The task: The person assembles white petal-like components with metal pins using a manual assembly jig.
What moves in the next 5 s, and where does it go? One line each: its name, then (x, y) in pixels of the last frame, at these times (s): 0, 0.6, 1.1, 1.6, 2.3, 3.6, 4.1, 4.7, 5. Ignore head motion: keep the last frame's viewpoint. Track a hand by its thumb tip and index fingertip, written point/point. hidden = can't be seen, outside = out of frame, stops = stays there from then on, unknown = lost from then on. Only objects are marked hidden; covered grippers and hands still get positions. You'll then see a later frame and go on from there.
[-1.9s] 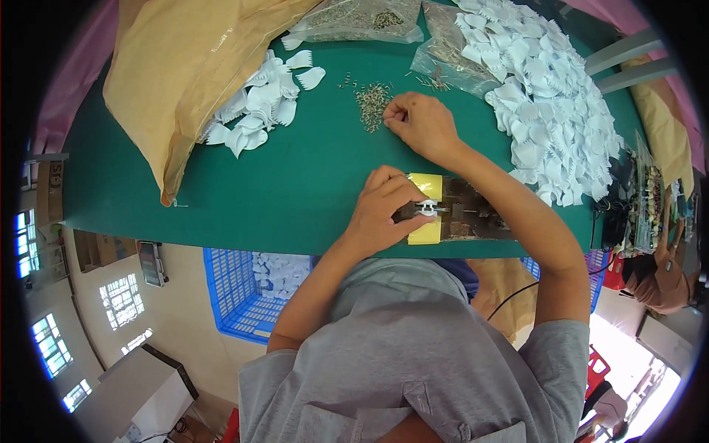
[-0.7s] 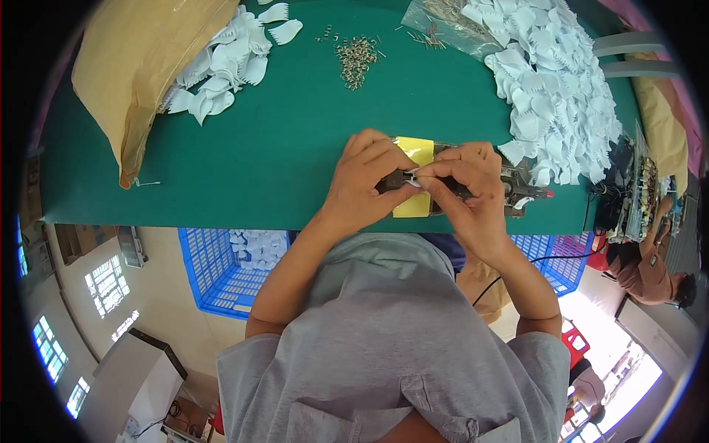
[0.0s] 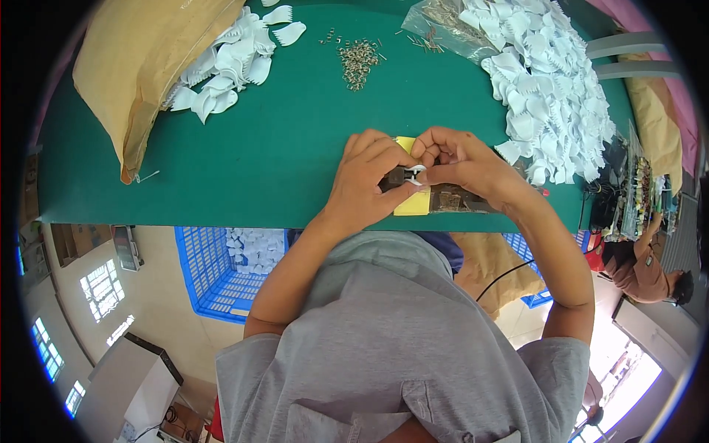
red-handled jig lever: (544, 193) (544, 193) (544, 193) (544, 193) (544, 193) (544, 193) (544, 193) (534, 191) (559, 198)
left hand: (416, 188)/(411, 167) (415, 185)/(408, 167) (416, 184)/(397, 109) (411, 185)/(405, 117) (415, 184)/(403, 149) (409, 188)/(408, 168) stops
right hand: (418, 180)/(413, 161) (427, 174)/(432, 172) (446, 158)/(446, 152) (429, 172)/(424, 164) (425, 145)/(424, 140) (421, 177)/(426, 162) (484, 163)/(477, 142) (532, 202)/(537, 186) (576, 193)/(566, 194)

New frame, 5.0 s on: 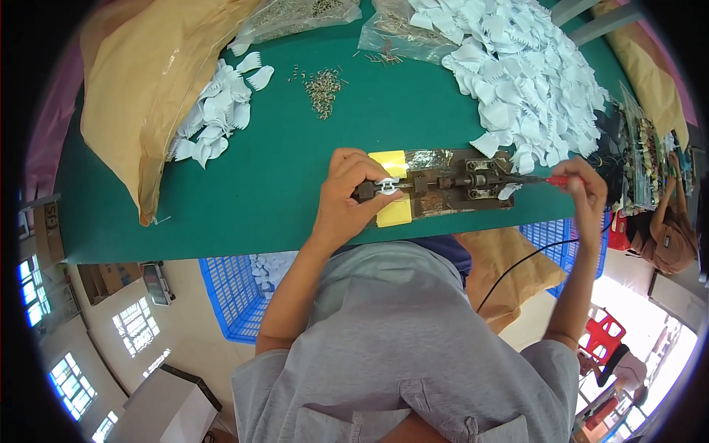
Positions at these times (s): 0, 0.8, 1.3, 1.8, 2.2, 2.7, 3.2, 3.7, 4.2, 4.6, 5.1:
red-handled jig lever: (548, 181) (528, 177) (533, 177) (544, 178) (540, 178) (534, 178) (527, 177) stops
white plastic claw clip half: (388, 190) (384, 190) (196, 276) hidden hidden hidden hidden hidden hidden hidden hidden
white plastic claw clip half: (388, 182) (383, 180) (195, 270) hidden hidden hidden hidden hidden hidden hidden hidden
white plastic claw clip half: hidden hidden hidden (241, 123) (387, 218) (392, 201) (388, 194) (392, 195) stops
white plastic claw clip half: hidden hidden hidden hidden hidden hidden (427, 137) (383, 181) (385, 182) (394, 182) (393, 186)
white plastic claw clip half: (485, 144) (485, 144) (485, 144) (485, 144) (485, 144) (464, 147) (449, 140) (430, 132) stops
left hand: (395, 193)/(383, 184) (387, 191)/(374, 181) (254, 162)/(242, 143) (242, 126)/(240, 122) (377, 224)/(381, 212) (383, 204)/(386, 195) (382, 196)/(366, 156) (387, 200)/(363, 148) (387, 202)/(363, 144) (385, 201)/(385, 179) (392, 201)/(386, 184)
right hand: (566, 171)/(558, 175) (582, 148)/(570, 168) (577, 155)/(569, 168) (560, 158)/(553, 163) (489, 144)/(497, 135) (474, 148)/(479, 138) (438, 138)/(434, 126) (397, 187)/(392, 176) (400, 184)/(399, 177) (415, 151)/(414, 146) (410, 57)/(410, 53)

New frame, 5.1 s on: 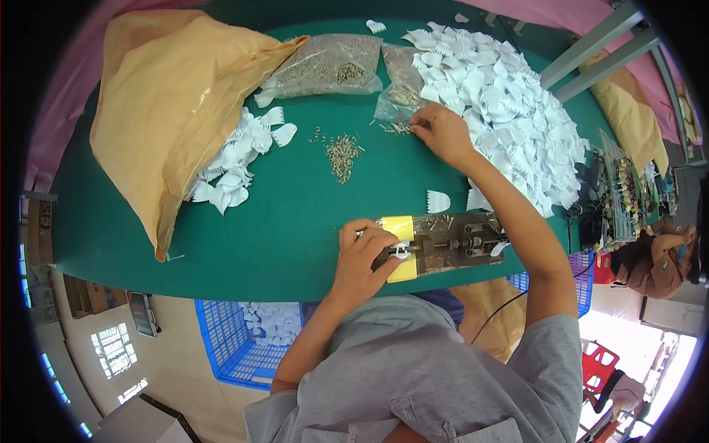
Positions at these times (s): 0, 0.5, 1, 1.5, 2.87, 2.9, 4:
small metal spring: hidden hidden hidden hidden (360, 152) (362, 152) (403, 210)
thin metal pin: hidden (405, 114) (416, 156) (410, 245) hidden hidden hidden
right hand: (416, 125)/(415, 121) (410, 118)/(411, 116) (419, 157)/(418, 153) (418, 247)/(412, 235) (364, 151)/(370, 148) (365, 151)/(371, 148) (408, 201)/(406, 204)

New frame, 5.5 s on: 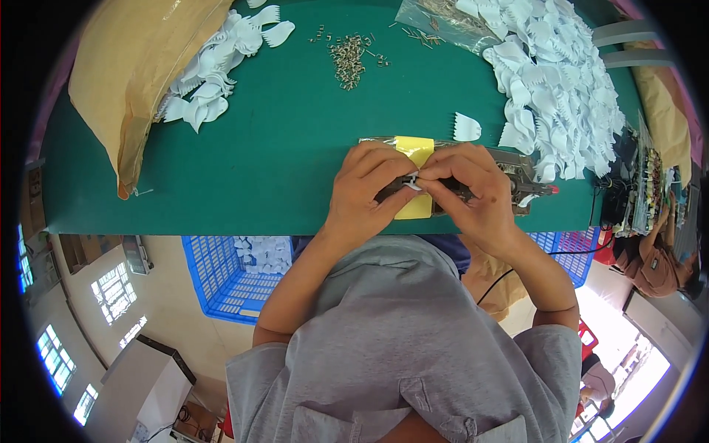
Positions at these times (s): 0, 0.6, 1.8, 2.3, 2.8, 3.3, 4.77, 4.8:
red-handled jig lever: (546, 189) (546, 189) (552, 186) (550, 189) (556, 185) (566, 190) (550, 189) (550, 189)
white plastic claw clip half: (466, 127) (466, 127) (466, 127) (466, 127) (466, 127) (466, 127) (411, 174) (412, 173)
left hand: (415, 191)/(410, 171) (417, 189)/(412, 170) (409, 186)/(400, 171) (413, 185)/(407, 171) (223, 247)/(205, 241) (211, 108)/(206, 99) (402, 188)/(392, 123) (402, 188)/(392, 123)
right hand: (425, 185)/(429, 179) (422, 182)/(428, 166) (608, 164)/(592, 191) (605, 168)/(587, 197) (609, 167)/(598, 191) (600, 168)/(587, 180) (426, 193)/(427, 180) (427, 194)/(428, 183)

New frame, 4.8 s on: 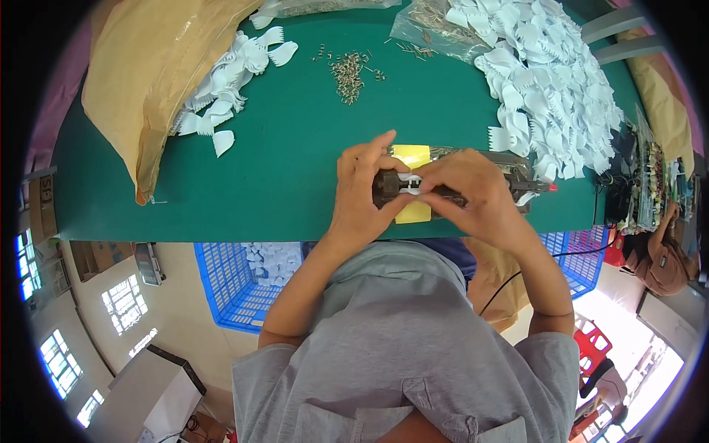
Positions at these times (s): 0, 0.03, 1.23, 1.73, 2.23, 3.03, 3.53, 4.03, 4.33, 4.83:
small metal spring: hidden hidden hidden (419, 104) (426, 105) (427, 108) (413, 180) (411, 182) (413, 180) hidden
left hand: (405, 195)/(390, 133) (405, 194)/(391, 133) (415, 195)/(407, 175) stops
right hand: (425, 197)/(425, 185) (426, 198)/(426, 188) (428, 100)/(429, 92) (423, 107)/(425, 102) (439, 101)/(432, 94) (436, 113)/(434, 104) (426, 181)/(424, 177) (424, 184)/(422, 179) (424, 178)/(429, 170) (448, 68)/(448, 67)

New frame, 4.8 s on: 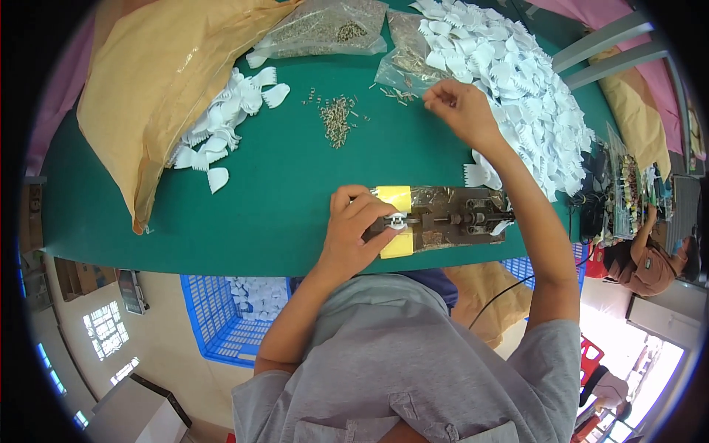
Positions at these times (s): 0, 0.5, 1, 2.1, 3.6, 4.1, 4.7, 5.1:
white plastic claw clip half: (397, 226) (397, 224) (395, 225) (394, 223) (393, 224) (392, 222) (394, 222) (251, 292)
white plastic claw clip half: (397, 216) (397, 214) (395, 215) (394, 213) (393, 216) (392, 215) (393, 215) (249, 286)
thin metal pin: hidden (410, 97) (415, 150) (406, 217) hidden hidden hidden hidden
left hand: (395, 230)/(391, 214) (396, 229)/(392, 213) (393, 231)/(390, 214) (388, 227)/(389, 211) (402, 229)/(387, 216) (397, 228)/(391, 217) (401, 227)/(388, 213) (263, 288)/(243, 277)
right hand: (425, 109)/(425, 108) (411, 99)/(413, 98) (420, 155)/(422, 152) (418, 234)/(416, 224) (529, 218)/(527, 205) (567, 190)/(551, 199) (576, 185)/(566, 215) (571, 182)/(566, 207)

